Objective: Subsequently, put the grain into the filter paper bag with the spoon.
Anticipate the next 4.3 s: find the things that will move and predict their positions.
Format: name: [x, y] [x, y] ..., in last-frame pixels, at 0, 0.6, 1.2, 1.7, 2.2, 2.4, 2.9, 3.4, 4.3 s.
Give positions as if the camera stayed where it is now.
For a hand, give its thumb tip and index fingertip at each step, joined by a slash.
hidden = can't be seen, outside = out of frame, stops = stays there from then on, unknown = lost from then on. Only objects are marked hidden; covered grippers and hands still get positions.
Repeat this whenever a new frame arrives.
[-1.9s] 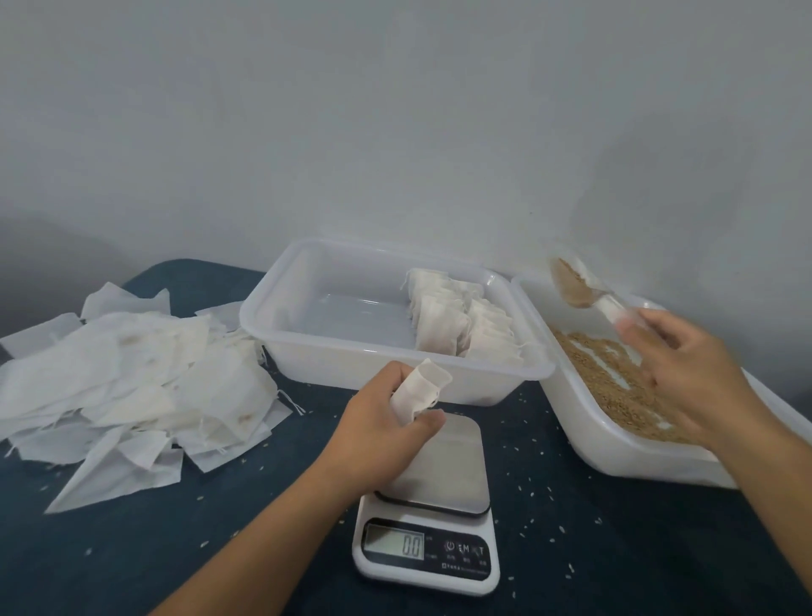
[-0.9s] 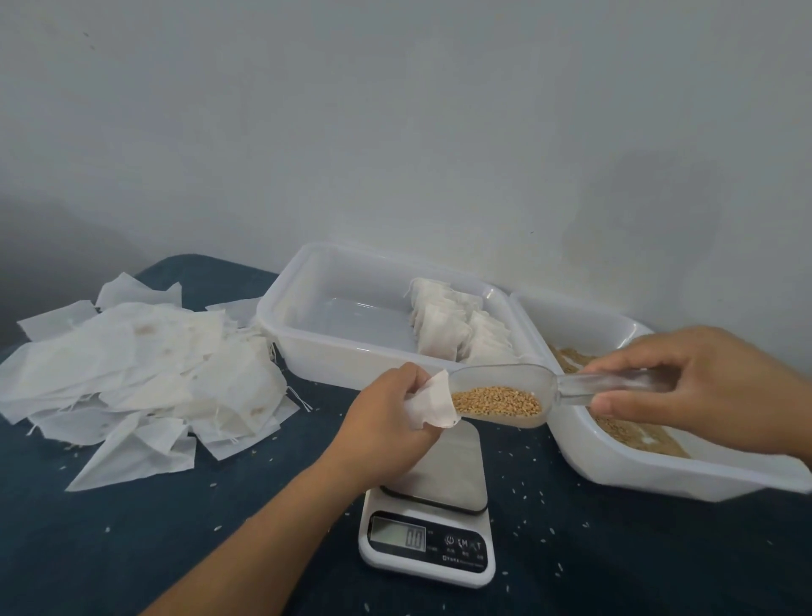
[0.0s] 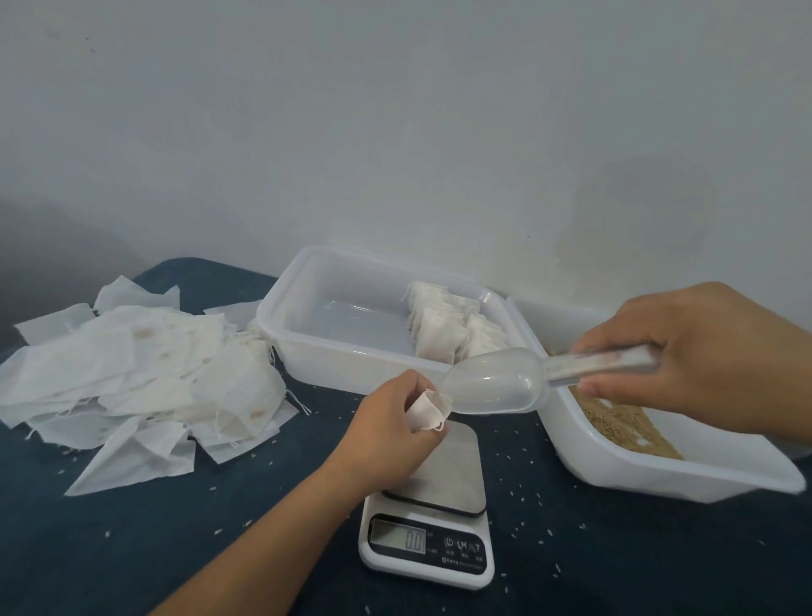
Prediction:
clear plastic scoop: [523, 378] [522, 351] [406, 338] [432, 359] [460, 317] [465, 319] [477, 331] [471, 329] [512, 320]
white filter paper bag: [425, 414] [405, 395] [338, 355] [332, 348] [358, 356] [413, 411] [420, 442] [430, 452] [449, 407]
left hand: [445, 420]/[436, 404] [428, 393]/[416, 392] [362, 340]/[353, 342] [355, 335]/[345, 335] [387, 346]/[376, 341] [445, 400]/[442, 382] [468, 421]/[484, 414] [478, 436]/[483, 436] [449, 393]/[447, 402]
right hand: [583, 394]/[561, 349] [578, 384]/[571, 404] [407, 413]/[411, 406] [423, 453]/[416, 437] [444, 403]/[439, 389] [437, 398]/[438, 374] [451, 424]/[455, 409] [458, 431]/[477, 427] [478, 393]/[491, 393]

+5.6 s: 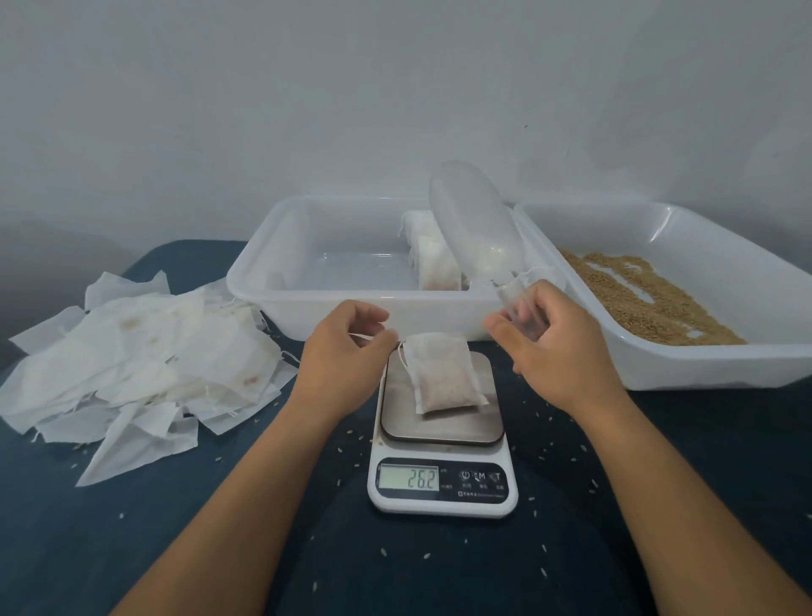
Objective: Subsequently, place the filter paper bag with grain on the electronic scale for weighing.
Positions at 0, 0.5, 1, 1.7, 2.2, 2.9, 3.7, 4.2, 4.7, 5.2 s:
clear plastic scoop: [485, 241] [514, 226] [503, 235] [449, 260] [489, 212] [605, 112] [727, 172] stops
white filter paper bag: [443, 373] [443, 373] [443, 373] [450, 369] [477, 354] [520, 255] [605, 235] [610, 232] stops
left hand: [389, 329]/[387, 317] [373, 326]/[376, 323] [406, 338]/[398, 358] [431, 342]/[429, 352] [492, 384]/[475, 338] [514, 261]/[511, 263] [597, 261]/[588, 251] [602, 257]/[593, 243] stops
right hand: [488, 312]/[527, 328] [507, 299]/[524, 303] [500, 304]/[517, 312] [463, 343]/[489, 332] [486, 314]/[505, 307] [563, 222]/[592, 223] [646, 235]/[670, 239] [645, 238]/[668, 242] [643, 239]/[664, 244] [642, 241]/[660, 246]

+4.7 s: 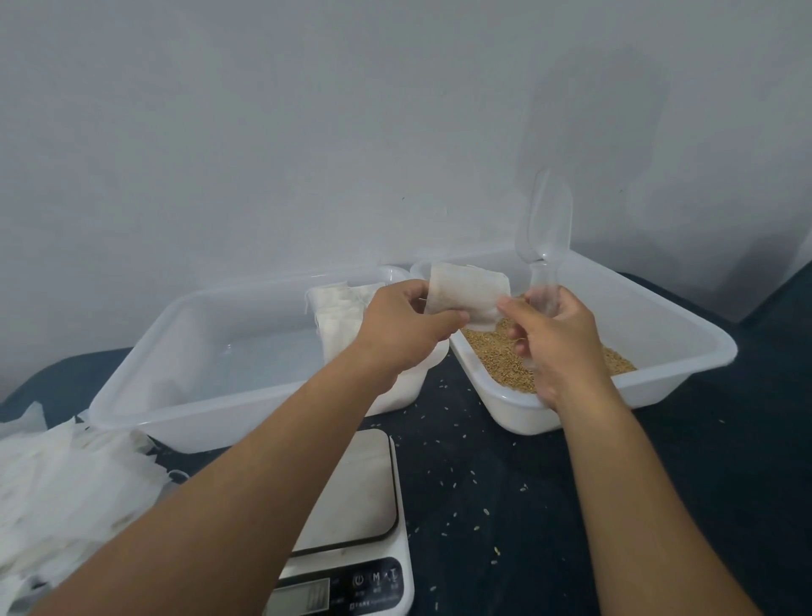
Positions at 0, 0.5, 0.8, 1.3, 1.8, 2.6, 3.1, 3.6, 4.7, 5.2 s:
clear plastic scoop: [544, 231] [543, 234] [544, 232] [484, 204] [362, 257] [318, 310] [299, 387] [357, 307] [401, 269] [290, 352]
white filter paper bag: [468, 293] [468, 295] [468, 295] [439, 346] [356, 387] [318, 439] [336, 467] stops
left hand: [463, 316]/[454, 306] [462, 316]/[455, 306] [465, 316]/[456, 304] [457, 376]/[444, 353] [384, 418]/[367, 376] [309, 440]/[306, 416] [299, 448]/[297, 448] [226, 412]/[232, 429] [296, 430]/[290, 414] [301, 437]/[290, 422]
right hand: [497, 297]/[515, 299] [497, 298]/[514, 300] [499, 299]/[517, 300] [460, 303]/[484, 301] [367, 346]/[395, 348] [320, 423]/[362, 409] [345, 440]/[367, 434] [368, 373]/[391, 379] [406, 340]/[425, 312] [332, 429]/[344, 402]

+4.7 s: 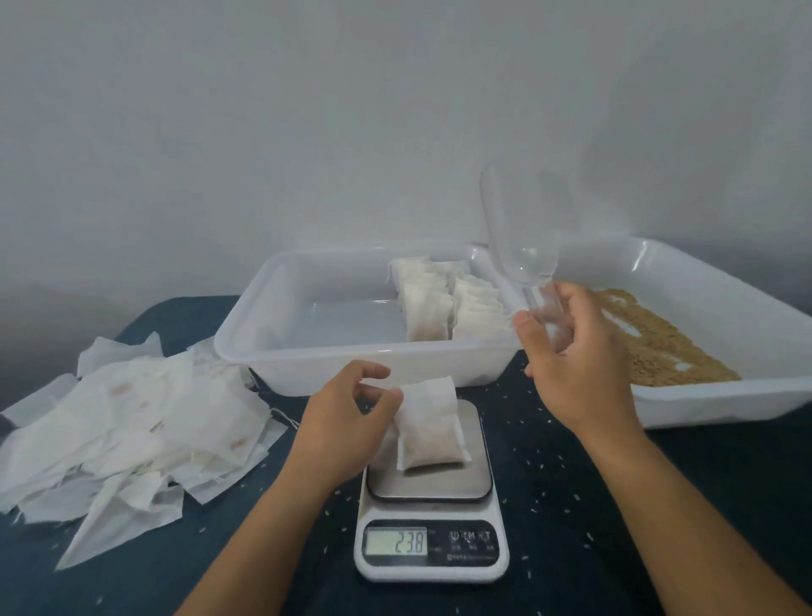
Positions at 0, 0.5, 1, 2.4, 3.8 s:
clear plastic scoop: [524, 241] [408, 309] [400, 326] [601, 298] [498, 316]
white filter paper bag: [430, 424] [430, 427] [426, 422] [417, 393] [403, 386]
left hand: [395, 387]/[389, 371] [406, 392]/[400, 377] [403, 391]/[394, 385] [425, 420]/[407, 402] [408, 413]/[386, 414]
right hand: [522, 313]/[540, 288] [443, 389]/[455, 364] [442, 400]/[462, 365] [622, 318]/[645, 309] [586, 331]/[556, 303]

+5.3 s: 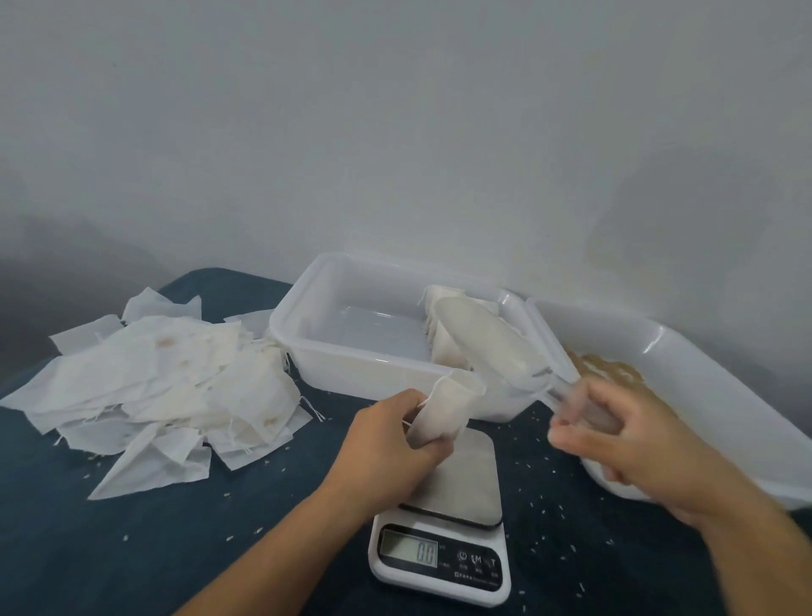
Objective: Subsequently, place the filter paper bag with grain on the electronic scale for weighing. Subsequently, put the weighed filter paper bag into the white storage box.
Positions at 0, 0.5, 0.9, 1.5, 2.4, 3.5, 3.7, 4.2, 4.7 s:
clear plastic scoop: [507, 352] [497, 320] [491, 331] [494, 339] [557, 322] [583, 326] [590, 323] [597, 327] [596, 328]
white filter paper bag: [443, 410] [465, 430] [459, 452] [451, 452] [451, 452] [466, 422] [485, 385] [479, 348] [465, 363]
left hand: [451, 439]/[437, 427] [480, 449]/[474, 421] [453, 435]/[448, 438] [398, 401]/[397, 385] [433, 406]/[421, 390] [477, 415]/[458, 389] [494, 364]/[483, 334] [479, 329]/[487, 317] [475, 352]/[483, 343]
right hand: [543, 446]/[569, 435] [481, 418]/[507, 416] [485, 430]/[514, 433] [497, 413]/[526, 427] [545, 394]/[568, 382] [561, 393]/[588, 379] [562, 391]/[588, 381] [561, 397]/[586, 383] [564, 400]/[578, 394]

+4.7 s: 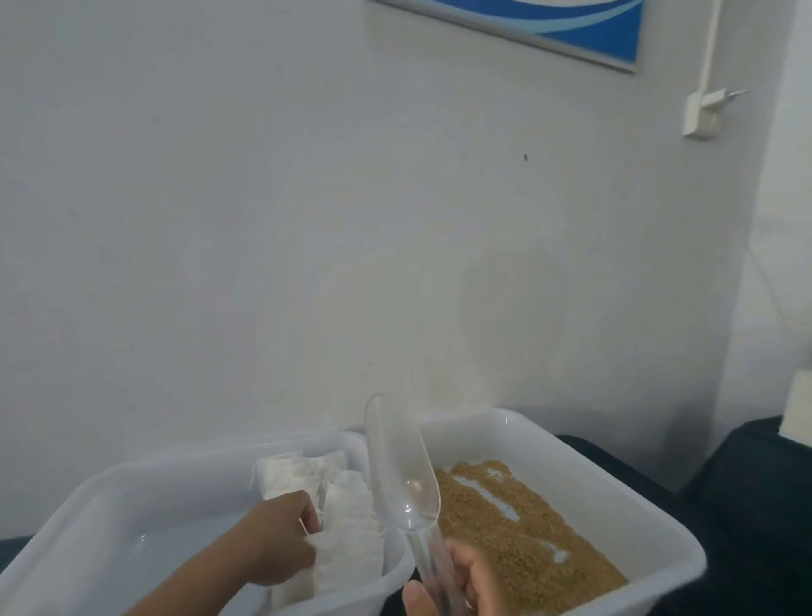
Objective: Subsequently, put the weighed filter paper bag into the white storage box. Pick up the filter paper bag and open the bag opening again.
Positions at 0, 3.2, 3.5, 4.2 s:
white filter paper bag: [296, 572] [278, 558] stops

